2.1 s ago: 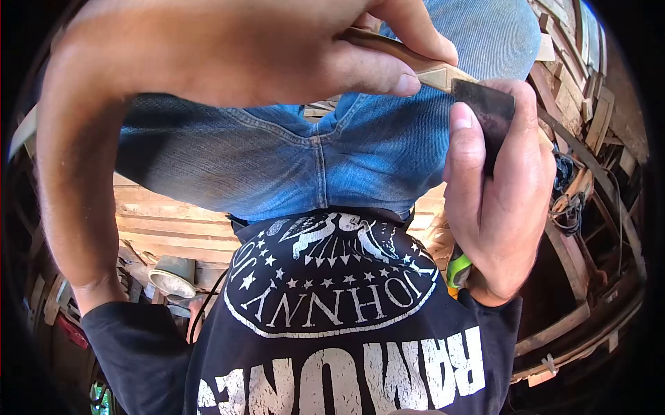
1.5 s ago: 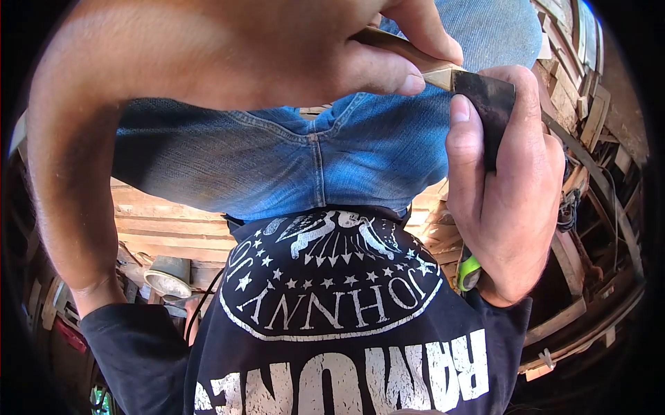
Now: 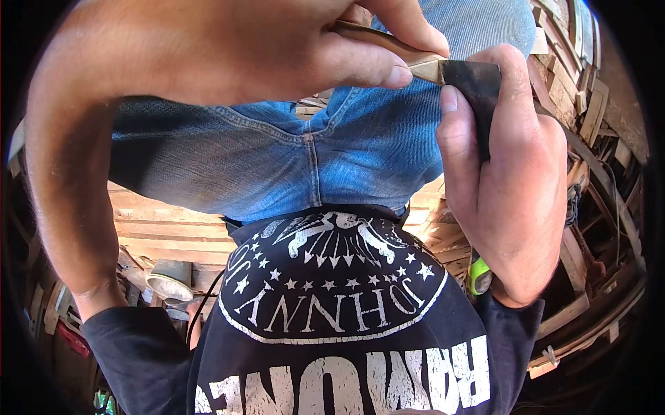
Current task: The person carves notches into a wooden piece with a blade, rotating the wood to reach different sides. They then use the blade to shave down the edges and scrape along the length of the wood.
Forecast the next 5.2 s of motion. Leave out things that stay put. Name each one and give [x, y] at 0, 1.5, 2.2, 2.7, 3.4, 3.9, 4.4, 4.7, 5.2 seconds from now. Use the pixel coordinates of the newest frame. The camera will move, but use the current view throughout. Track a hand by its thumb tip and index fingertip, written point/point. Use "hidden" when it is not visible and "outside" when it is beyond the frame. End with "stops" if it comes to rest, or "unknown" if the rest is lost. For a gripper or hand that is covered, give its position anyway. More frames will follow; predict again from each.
long curved wooden stick: [424, 65] [433, 66] outside [508, 33] [506, 35] [505, 34] [503, 34] [504, 35] [506, 40]
wide metal blade with green handle: [477, 95] [445, 121] [534, 98] [547, 81] [540, 71] [540, 68] [533, 70] [529, 75] [525, 82]
left hand: [415, 88]/[452, 73] [402, 94]/[446, 79] [438, 42]/outside [462, 71]/[488, 14] [466, 68]/[491, 15] [458, 64]/[487, 15] [460, 64]/[488, 16] [463, 65]/[491, 17] [464, 69]/[493, 19]
right hand: [445, 84]/[459, 57] [433, 129]/[444, 106] [512, 84]/[523, 65] [530, 63]/[535, 54] [521, 56]/[527, 49] [520, 50]/[529, 44] [513, 60]/[526, 50] [508, 65]/[522, 55] [504, 73]/[518, 63]

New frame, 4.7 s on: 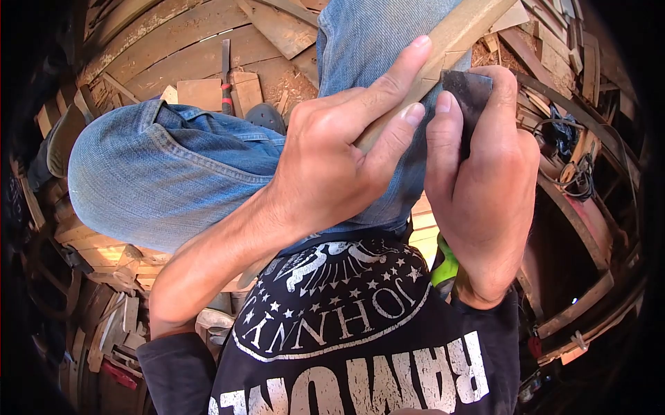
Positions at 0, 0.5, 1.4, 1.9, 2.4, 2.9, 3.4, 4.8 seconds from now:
long curved wooden stick: [436, 60] [439, 65] [442, 64] [439, 65] [442, 63] [441, 70] [442, 71] [283, 55]
wide metal blade with green handle: [470, 102] [466, 112] [482, 101] [481, 97] [481, 105] [482, 106] [471, 116] [559, 72]
left hand: [398, 111]/[417, 44] [400, 115]/[418, 46] [402, 120]/[421, 49] [401, 117]/[420, 49] [401, 117]/[420, 47] [404, 120]/[424, 51] [403, 120]/[420, 51] [107, 127]/[64, 122]
right hand: [443, 99]/[460, 78] [440, 110]/[455, 91] [454, 90]/[468, 71] [453, 89]/[467, 65] [452, 97]/[465, 77] [456, 96]/[471, 72] [448, 116]/[461, 95] [560, 79]/[552, 47]

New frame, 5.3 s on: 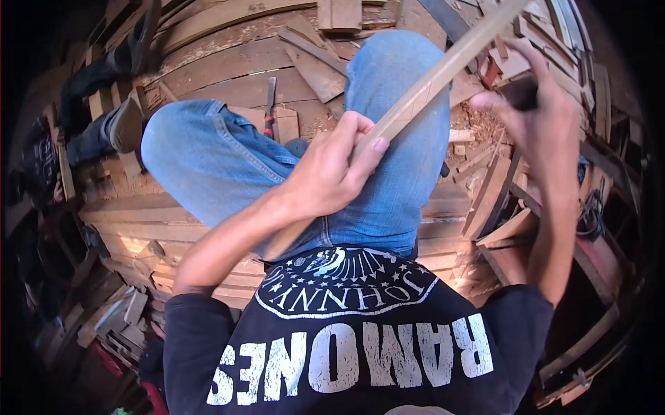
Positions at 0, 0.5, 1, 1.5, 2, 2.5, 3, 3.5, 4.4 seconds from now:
long curved wooden stick: [407, 106] [428, 109] [429, 113] [429, 113] [427, 114] [432, 114] [432, 114] [432, 114] [427, 117]
wide metal blade with green handle: [522, 95] [464, 161] [454, 132] [452, 129] [445, 135] [450, 142] [452, 132] [455, 130] [449, 130]
left hand: [383, 150]/[372, 139] [408, 149]/[407, 96] [411, 150]/[421, 102] [412, 150]/[423, 101] [409, 150]/[421, 101] [407, 152]/[422, 107] [407, 151]/[421, 108] [406, 150]/[422, 109] [411, 150]/[423, 104]
right hand: [475, 100]/[507, 49] [441, 158]/[448, 149] [438, 124]/[444, 123] [438, 121]/[445, 120] [429, 133]/[438, 132] [434, 138]/[446, 130] [435, 126]/[444, 121] [437, 123]/[444, 121] [432, 125]/[441, 119]

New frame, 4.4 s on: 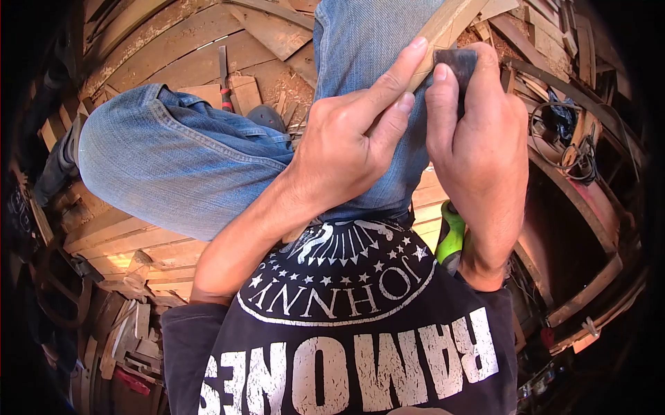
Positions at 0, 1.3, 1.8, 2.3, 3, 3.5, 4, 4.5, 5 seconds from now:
long curved wooden stick: [427, 58] [432, 64] [431, 63] [437, 55] [428, 60] [440, 69] stops
wide metal blade with green handle: [460, 75] [468, 85] [454, 91] [474, 86] [536, 43] [485, 108] [484, 100] [479, 101] [475, 105]
left hand: [409, 103]/[420, 41] [404, 110]/[418, 53] [409, 105]/[421, 48] [409, 107]/[417, 47] [403, 109]/[406, 51] [398, 120]/[408, 61] [407, 119]/[418, 66] stops
right hand: [437, 69]/[448, 60] [446, 77]/[456, 63] [440, 92]/[450, 83] [430, 64]/[465, 61] [470, 22]/[518, 16] [469, 98]/[467, 92] [466, 89]/[463, 83] [455, 92]/[463, 81] [453, 100]/[462, 89]

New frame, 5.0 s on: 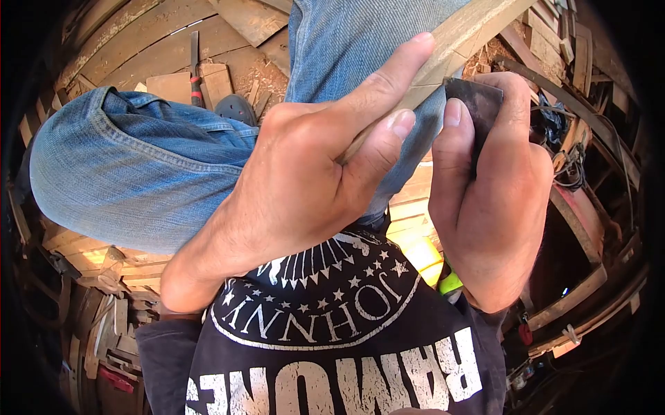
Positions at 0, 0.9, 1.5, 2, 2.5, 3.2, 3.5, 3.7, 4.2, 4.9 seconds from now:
wide metal blade with green handle: [478, 110] [485, 119] [488, 112] [480, 118] [476, 125] [527, 116] [525, 121] [528, 115] [494, 121] [489, 111]
left hand: [384, 121]/[407, 50] [392, 125]/[413, 50] [393, 125]/[413, 53] [391, 125]/[413, 53] [390, 126]/[412, 53] [392, 124]/[408, 50] [395, 123]/[410, 44] [396, 120]/[409, 39] [403, 124]/[412, 53] [406, 126]/[414, 57]
right hand: [451, 101]/[463, 87] [454, 106]/[462, 93] [459, 101]/[469, 85] [454, 112]/[469, 92] [453, 120]/[464, 106] [472, 67]/[525, 71] [460, 82]/[519, 72] [481, 82]/[516, 77] [465, 109]/[474, 92] [466, 103]/[475, 90]

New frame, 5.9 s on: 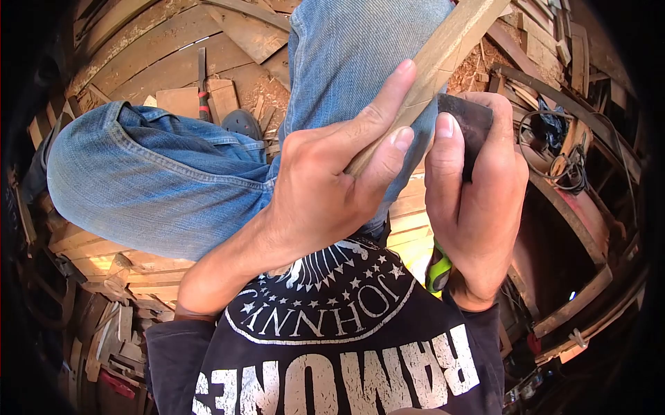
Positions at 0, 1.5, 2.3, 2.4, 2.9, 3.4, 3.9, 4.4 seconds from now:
wide metal blade with green handle: [471, 124] [458, 116] [469, 110] [468, 110] [461, 115] stops
right hand: [444, 118]/[452, 108] [436, 115]/[447, 100] [441, 102]/[453, 89] [440, 105]/[450, 92] [439, 113]/[451, 97] [441, 119]/[453, 98] stops

